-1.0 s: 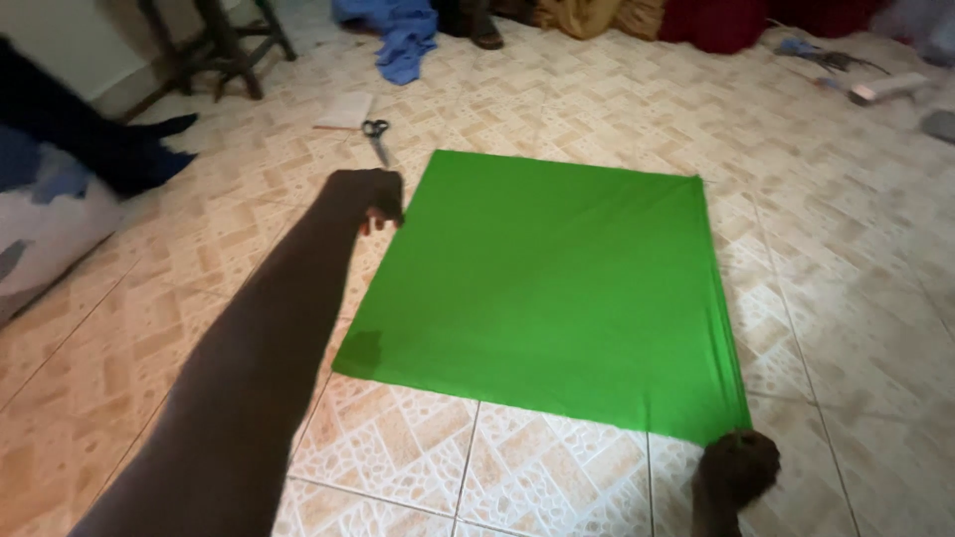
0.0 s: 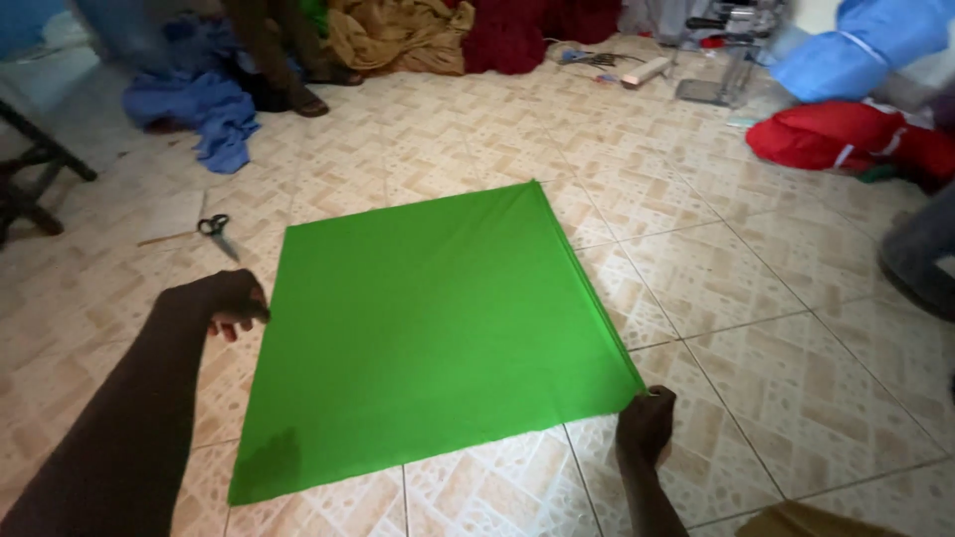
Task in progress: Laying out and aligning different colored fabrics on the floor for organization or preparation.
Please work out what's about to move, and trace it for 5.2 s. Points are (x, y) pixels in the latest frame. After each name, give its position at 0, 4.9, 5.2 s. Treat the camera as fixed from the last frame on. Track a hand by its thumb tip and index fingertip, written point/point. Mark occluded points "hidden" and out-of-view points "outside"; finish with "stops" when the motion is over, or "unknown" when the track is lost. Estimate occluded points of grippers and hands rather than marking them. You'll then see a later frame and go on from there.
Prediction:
green folded fabric: (425, 340) (340, 7) (340, 7)
right hand: (648, 398)/(654, 392) outside outside

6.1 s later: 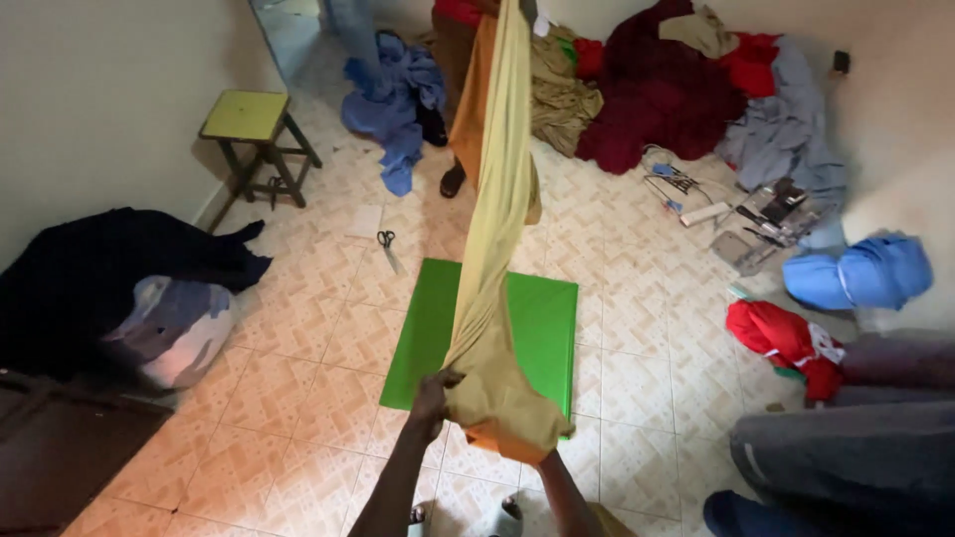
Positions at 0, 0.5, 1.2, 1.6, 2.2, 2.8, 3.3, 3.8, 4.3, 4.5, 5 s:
long tan fabric: (492, 254) (444, 256) (422, 235) (439, 238) (485, 240) (461, 254) (454, 256) (463, 266) (474, 273) (457, 296) (478, 280)
left hand: (454, 378)/(457, 378) (423, 370)/(426, 368) (424, 373)/(428, 359) (436, 396)/(444, 399) (471, 394)/(476, 388) (410, 443)/(398, 439) (419, 461)/(410, 441) (439, 438)/(481, 461) (391, 427)/(393, 415) (352, 432)/(346, 425) (328, 385)/(325, 383)
right hand: (490, 315)/(501, 286) (471, 381)/(482, 340) (439, 391)/(444, 367) (439, 416)/(458, 396) (518, 400)/(500, 413) (466, 439)/(478, 437) (445, 422)/(467, 440) (422, 425)/(437, 415) (446, 422)/(454, 414) (461, 418)/(471, 391) (517, 444)/(513, 422)

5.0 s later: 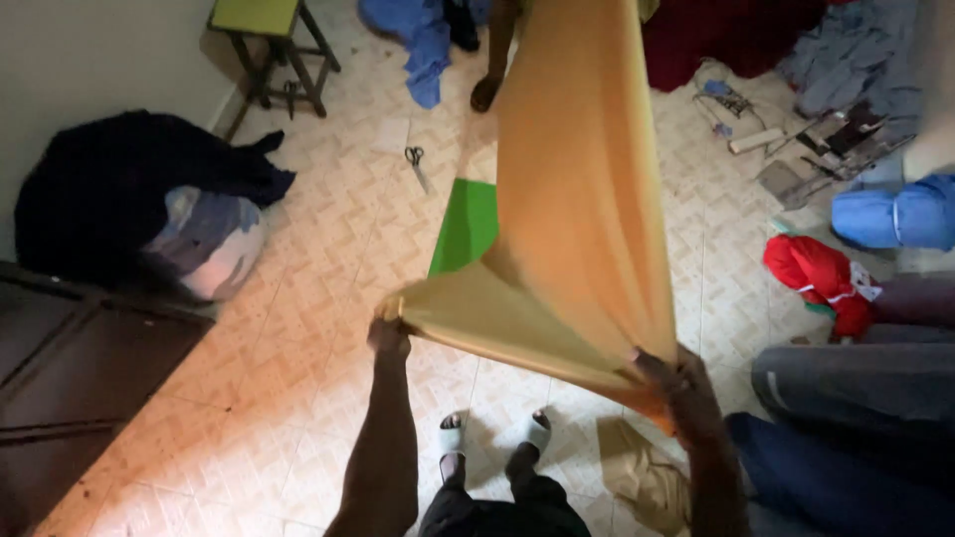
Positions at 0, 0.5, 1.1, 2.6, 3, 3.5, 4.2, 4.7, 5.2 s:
long tan fabric: (575, 201) (557, 210) (551, 202) (589, 148) (593, 100) (596, 84) (562, 160) (557, 160) (556, 173)
left hand: (399, 306)/(395, 304) (429, 319)/(439, 307) (437, 365)/(451, 307) (544, 253)/(541, 254) (551, 252)/(544, 240) (555, 270)/(553, 280) (480, 271)/(482, 275) (492, 297)/(484, 302) (502, 313)/(491, 316)
right hand: (629, 370)/(623, 348) (641, 322)/(633, 319) (619, 319)/(617, 320) (551, 284)/(563, 281) (562, 276)/(562, 280) (556, 298)/(560, 303) (592, 310)/(603, 315) (594, 336)/(595, 336) (575, 351)/(579, 346)

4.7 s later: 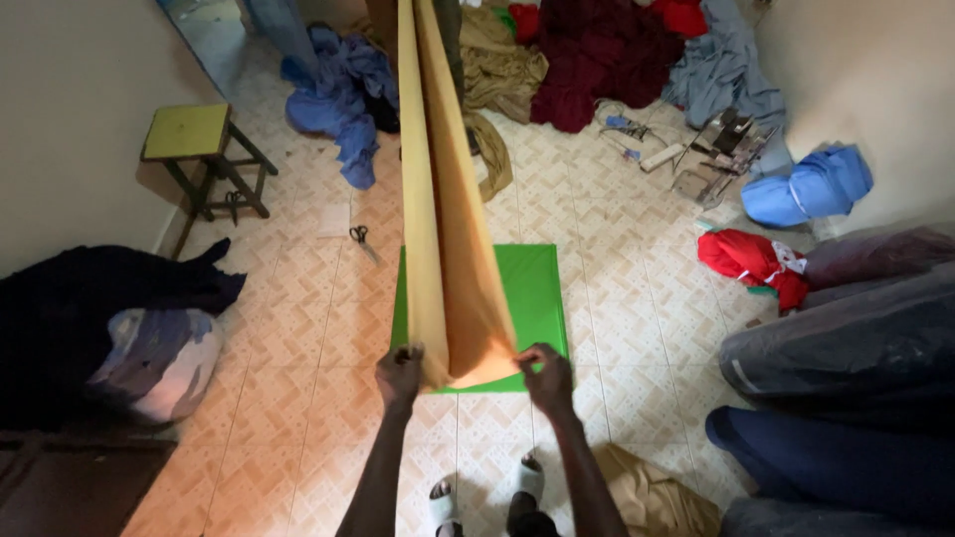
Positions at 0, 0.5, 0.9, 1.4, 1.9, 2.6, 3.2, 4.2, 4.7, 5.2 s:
long tan fabric: (448, 209) (445, 219) (449, 221) (440, 215) (442, 226) (424, 163) (397, 195) (519, 283) (508, 247) (506, 274)
left hand: (421, 344)/(416, 351) (430, 357)/(421, 363) (461, 372)/(459, 367) (451, 366)/(456, 367) (444, 361)/(442, 365) (336, 43)/(335, 43) (232, 196)/(235, 197) (465, 330)/(467, 330) (431, 296)/(455, 283) (407, 304)/(408, 302)
right hand: (518, 358)/(519, 359) (498, 375)/(499, 370) (461, 391)/(459, 389) (458, 386)/(452, 386) (491, 387)/(484, 381) (507, 376)/(483, 401) (547, 368)/(543, 367) (551, 293)/(556, 294) unknown

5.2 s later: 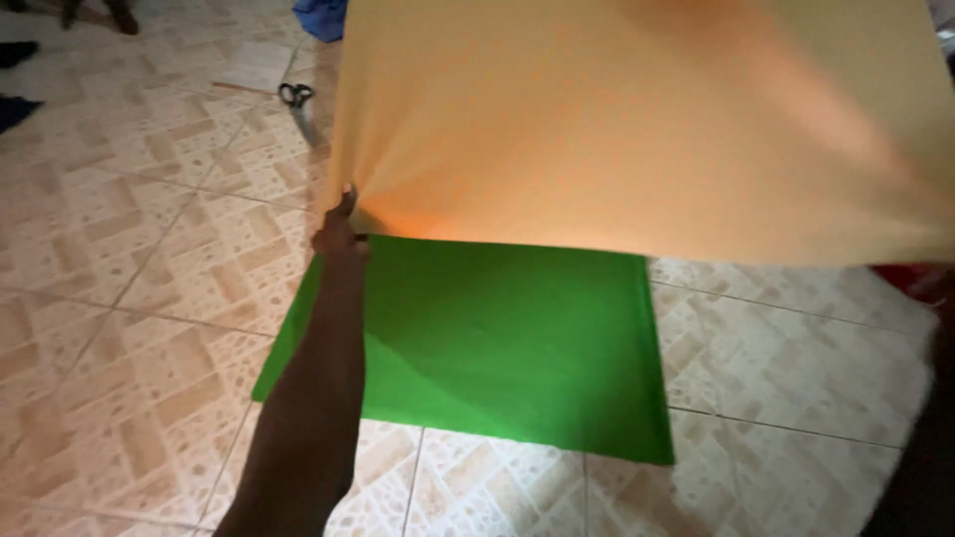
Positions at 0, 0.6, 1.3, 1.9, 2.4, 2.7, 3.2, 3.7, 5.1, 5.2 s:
long tan fabric: (627, 127) (509, 219) (496, 266) (491, 283) (491, 287) (491, 286) (492, 293) (495, 296) (497, 308) (498, 308)
left hand: (351, 187)/(357, 192) (281, 297)/(266, 276) (255, 353)/(249, 373) (258, 364)/(254, 362) (271, 373)/(259, 371) (272, 374)/(259, 370) (277, 372)/(261, 374) (273, 378)/(266, 379) (279, 317)/(274, 324) (277, 339)/(260, 350)
right hand: (953, 255)/(945, 258) (710, 344)/(715, 346) (675, 410)/(677, 422) (652, 428)/(672, 450) (663, 423)/(665, 427) (669, 429)/(670, 431) (670, 437)/(669, 440) (666, 440)/(668, 440) (652, 434)/(664, 445) (654, 432)/(664, 445)

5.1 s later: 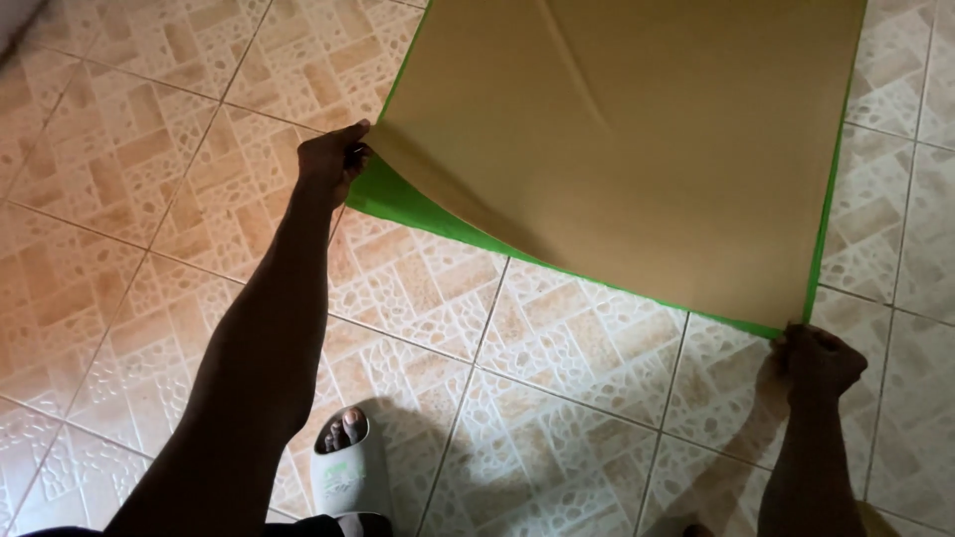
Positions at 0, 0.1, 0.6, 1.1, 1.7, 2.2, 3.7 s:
long tan fabric: (619, 137) (620, 138) (599, 139) (599, 136) (603, 125) (608, 133) (621, 130)
left hand: (370, 124)/(366, 133) (370, 152)/(353, 160) (352, 200)/(316, 198) (358, 197)/(344, 201) (371, 193)/(355, 202) (366, 191)/(355, 201) (359, 201)/(355, 208)
right hand: (785, 319)/(798, 333) (789, 318)/(798, 334) (787, 323)/(791, 324) (802, 320)/(808, 325) (810, 309)/(811, 308) (815, 333)/(812, 325) (788, 354)/(795, 342)

